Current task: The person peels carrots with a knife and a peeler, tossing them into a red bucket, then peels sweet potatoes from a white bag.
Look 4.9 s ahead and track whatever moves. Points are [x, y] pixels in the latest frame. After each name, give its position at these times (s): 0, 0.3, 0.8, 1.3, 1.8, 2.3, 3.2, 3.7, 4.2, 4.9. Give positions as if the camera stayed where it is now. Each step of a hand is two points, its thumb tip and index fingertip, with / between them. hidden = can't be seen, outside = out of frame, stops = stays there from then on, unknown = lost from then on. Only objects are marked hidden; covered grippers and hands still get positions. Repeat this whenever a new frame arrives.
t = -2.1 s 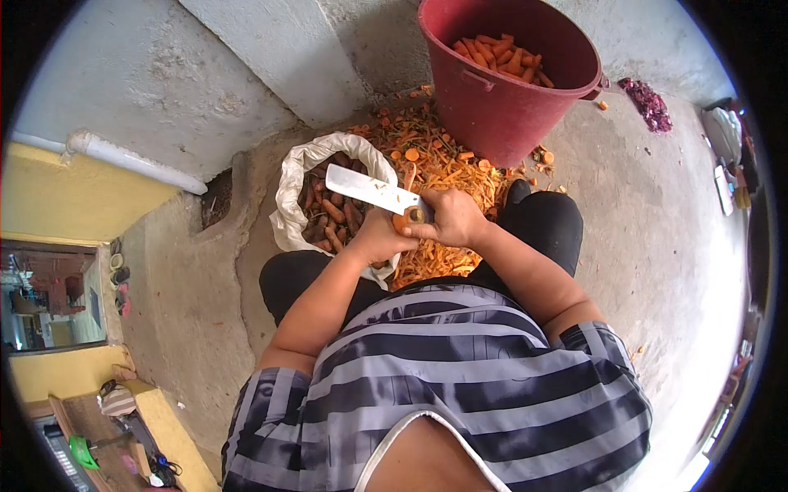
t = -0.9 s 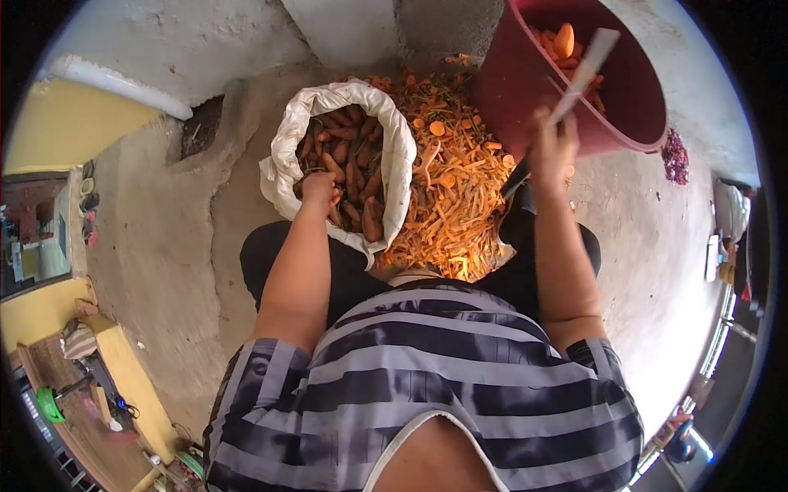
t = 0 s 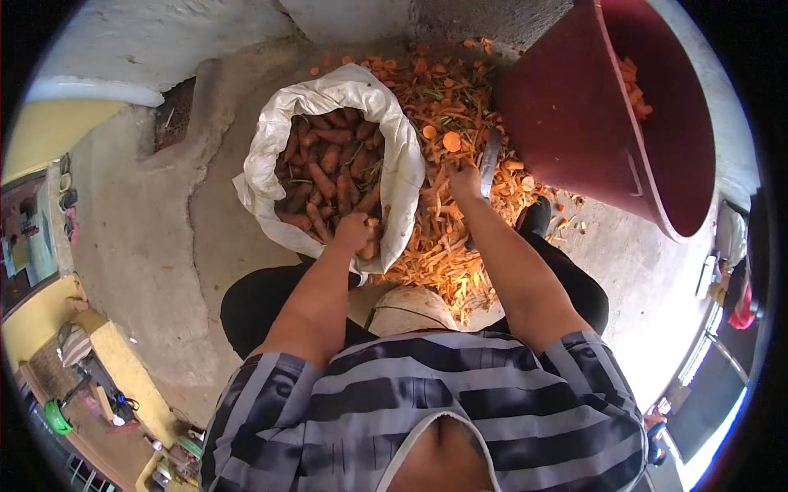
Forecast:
peach Y-shaped peeler: [436, 187] [463, 206] [494, 295] [516, 391] [477, 418] [454, 438] [472, 418] [490, 421] [527, 366] [501, 399]
large thick carrot: [368, 239] [395, 229] [419, 330] [411, 389] [430, 405] [426, 393] [432, 393] [432, 383] [432, 380] [440, 373]
left hand: [368, 229]/[365, 222] [385, 210]/[387, 199] [402, 290]/[431, 278] [400, 354]/[430, 342] [427, 365]/[454, 366] [423, 350]/[451, 348] [433, 349]/[457, 352] [431, 344]/[457, 347] [431, 345]/[453, 343] [437, 339]/[458, 337]
right hand: [446, 165]/[456, 165] [492, 182]/[487, 187] [527, 250]/[522, 247] [565, 325]/[554, 315] [497, 347]/[500, 341] [471, 373]/[478, 363] [487, 349]/[491, 336] [517, 345]/[520, 343] [563, 282]/[563, 290] [523, 323]/[520, 324]

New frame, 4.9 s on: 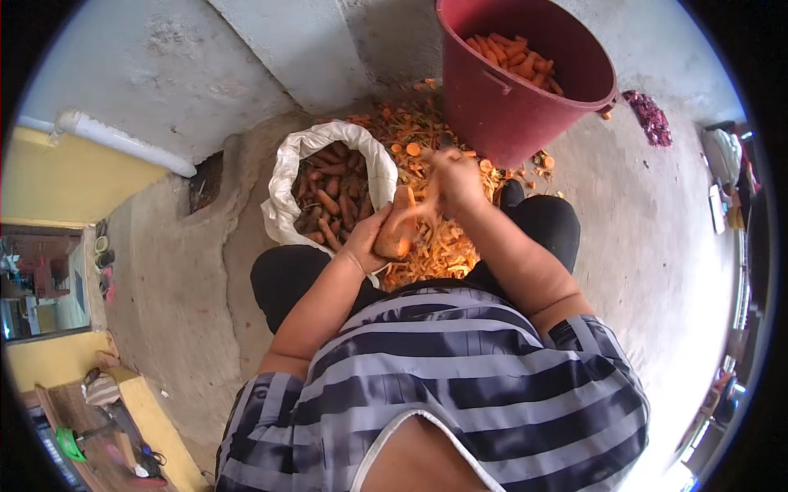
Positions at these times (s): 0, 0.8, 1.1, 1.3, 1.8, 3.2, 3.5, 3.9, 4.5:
peach Y-shaped peeler: [430, 200] [434, 181] [431, 185] [433, 179] [457, 164] [415, 212] [445, 164] [416, 213] [420, 195]
large thick carrot: [396, 226] [406, 240] [402, 235] [406, 239] [407, 238] [405, 234] [399, 226] [406, 230] [405, 241]
left hand: [388, 203]/[408, 208] [406, 216]/[420, 219] [397, 212]/[413, 218] [400, 217]/[415, 223] [409, 223]/[420, 221] [397, 205]/[413, 207] [398, 207]/[415, 216] [393, 203]/[413, 207] [402, 210]/[419, 214]
right hand: [425, 155]/[430, 164] [437, 142]/[445, 147] [433, 142]/[440, 145] [439, 141]/[446, 147] [463, 126]/[468, 133] [406, 165]/[411, 169] [452, 127]/[458, 137] [407, 162]/[412, 166] [419, 148]/[424, 156]

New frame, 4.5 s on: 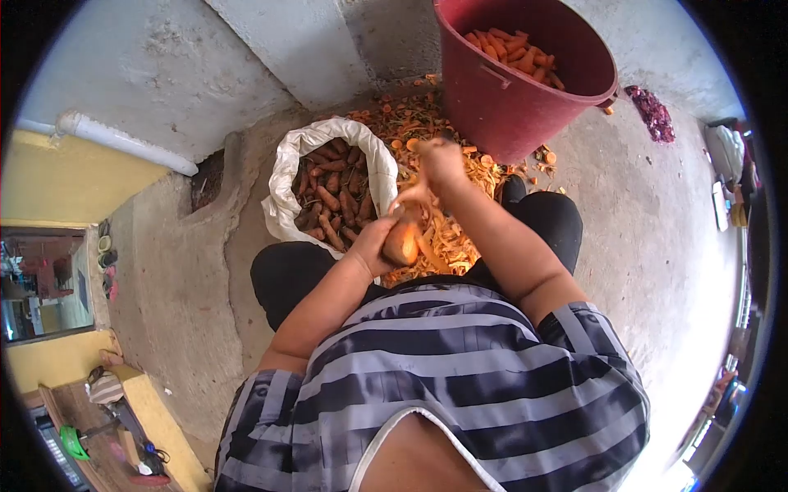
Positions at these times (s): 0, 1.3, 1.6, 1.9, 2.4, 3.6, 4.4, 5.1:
peach Y-shaped peeler: [417, 191] [446, 151] [415, 209] [451, 154] [445, 161] [418, 177] [417, 202] [414, 186]
large thick carrot: [403, 237] [403, 221] [405, 227] [400, 222] [406, 229] [403, 239] [388, 226] [392, 227]
left hand: [399, 205]/[416, 209] [394, 204]/[412, 205] [391, 201]/[408, 203] [390, 201]/[409, 202] [398, 207]/[413, 210] [394, 209]/[410, 213] [377, 202]/[398, 206] [380, 200]/[398, 204]
right hand: [416, 143]/[421, 151] [457, 112]/[462, 121] [411, 157]/[419, 161] [458, 117]/[463, 124] [450, 125]/[456, 132] [422, 137]/[429, 142] [416, 149]/[423, 158] [407, 145]/[410, 147]

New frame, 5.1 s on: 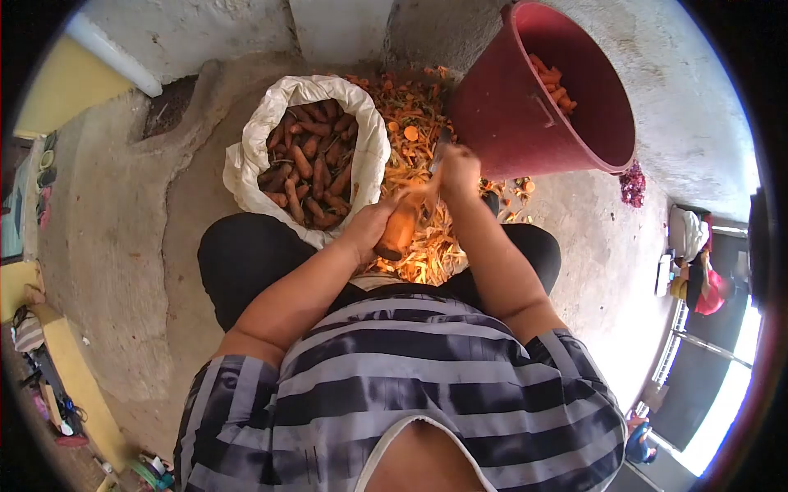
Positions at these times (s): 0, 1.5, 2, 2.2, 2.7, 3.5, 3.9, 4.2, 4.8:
large knife with black handle: [440, 150] [418, 152] [407, 161] [401, 166] [405, 161] [439, 188] [435, 153] [458, 168] [397, 167]
peach Y-shaped peeler: [430, 189] [391, 157] [391, 157] [391, 157] [391, 157] [391, 157] [391, 157] [391, 157] hidden
large thick carrot: [398, 229] [399, 193] [393, 196] [393, 200] [398, 210] [387, 202] [405, 215] [399, 198] [385, 203]
left hand: [395, 197]/[410, 205] [417, 202]/[412, 181] [420, 215]/[403, 191] [419, 217]/[401, 194] [411, 194]/[408, 199] [394, 186]/[399, 179] [415, 207]/[418, 196] [391, 174]/[415, 178] [382, 169]/[405, 171]
right hand: [442, 146]/[443, 150] [423, 183]/[431, 184] [403, 204]/[433, 192] [402, 205]/[428, 197] [411, 194]/[419, 201] [431, 208]/[432, 201] [448, 179]/[453, 173] [454, 178]/[449, 181] [389, 229]/[417, 195]

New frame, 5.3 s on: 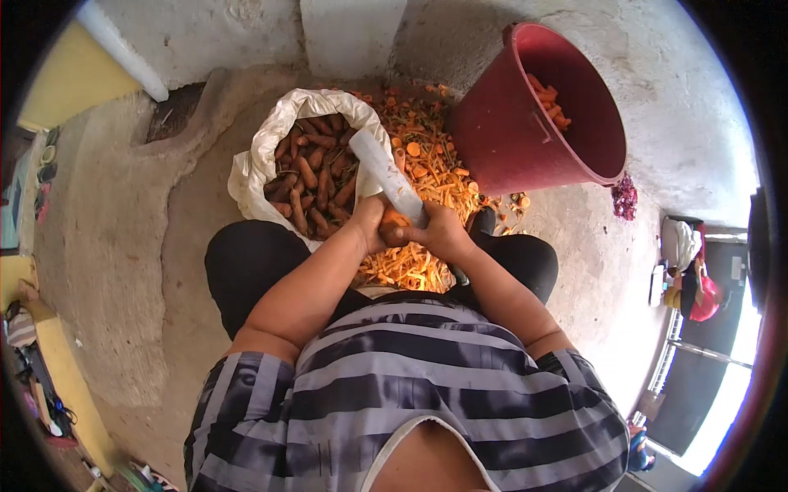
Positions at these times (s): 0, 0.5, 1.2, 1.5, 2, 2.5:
large knife with black handle: [399, 191] [426, 176] [457, 160] [443, 164] [427, 175] [418, 177]
large thick carrot: [394, 226] [416, 215] [413, 203] [417, 204] [414, 209] [418, 216]
left hand: [397, 188]/[413, 192] [426, 238]/[429, 203] [431, 225]/[429, 188] [431, 226]/[423, 191] [424, 223]/[416, 194] [420, 235]/[416, 202]
right hand: [396, 233]/[420, 220] [439, 205]/[427, 222] [444, 196]/[455, 188] [431, 221]/[448, 198] [421, 226]/[440, 211] [421, 234]/[443, 217]

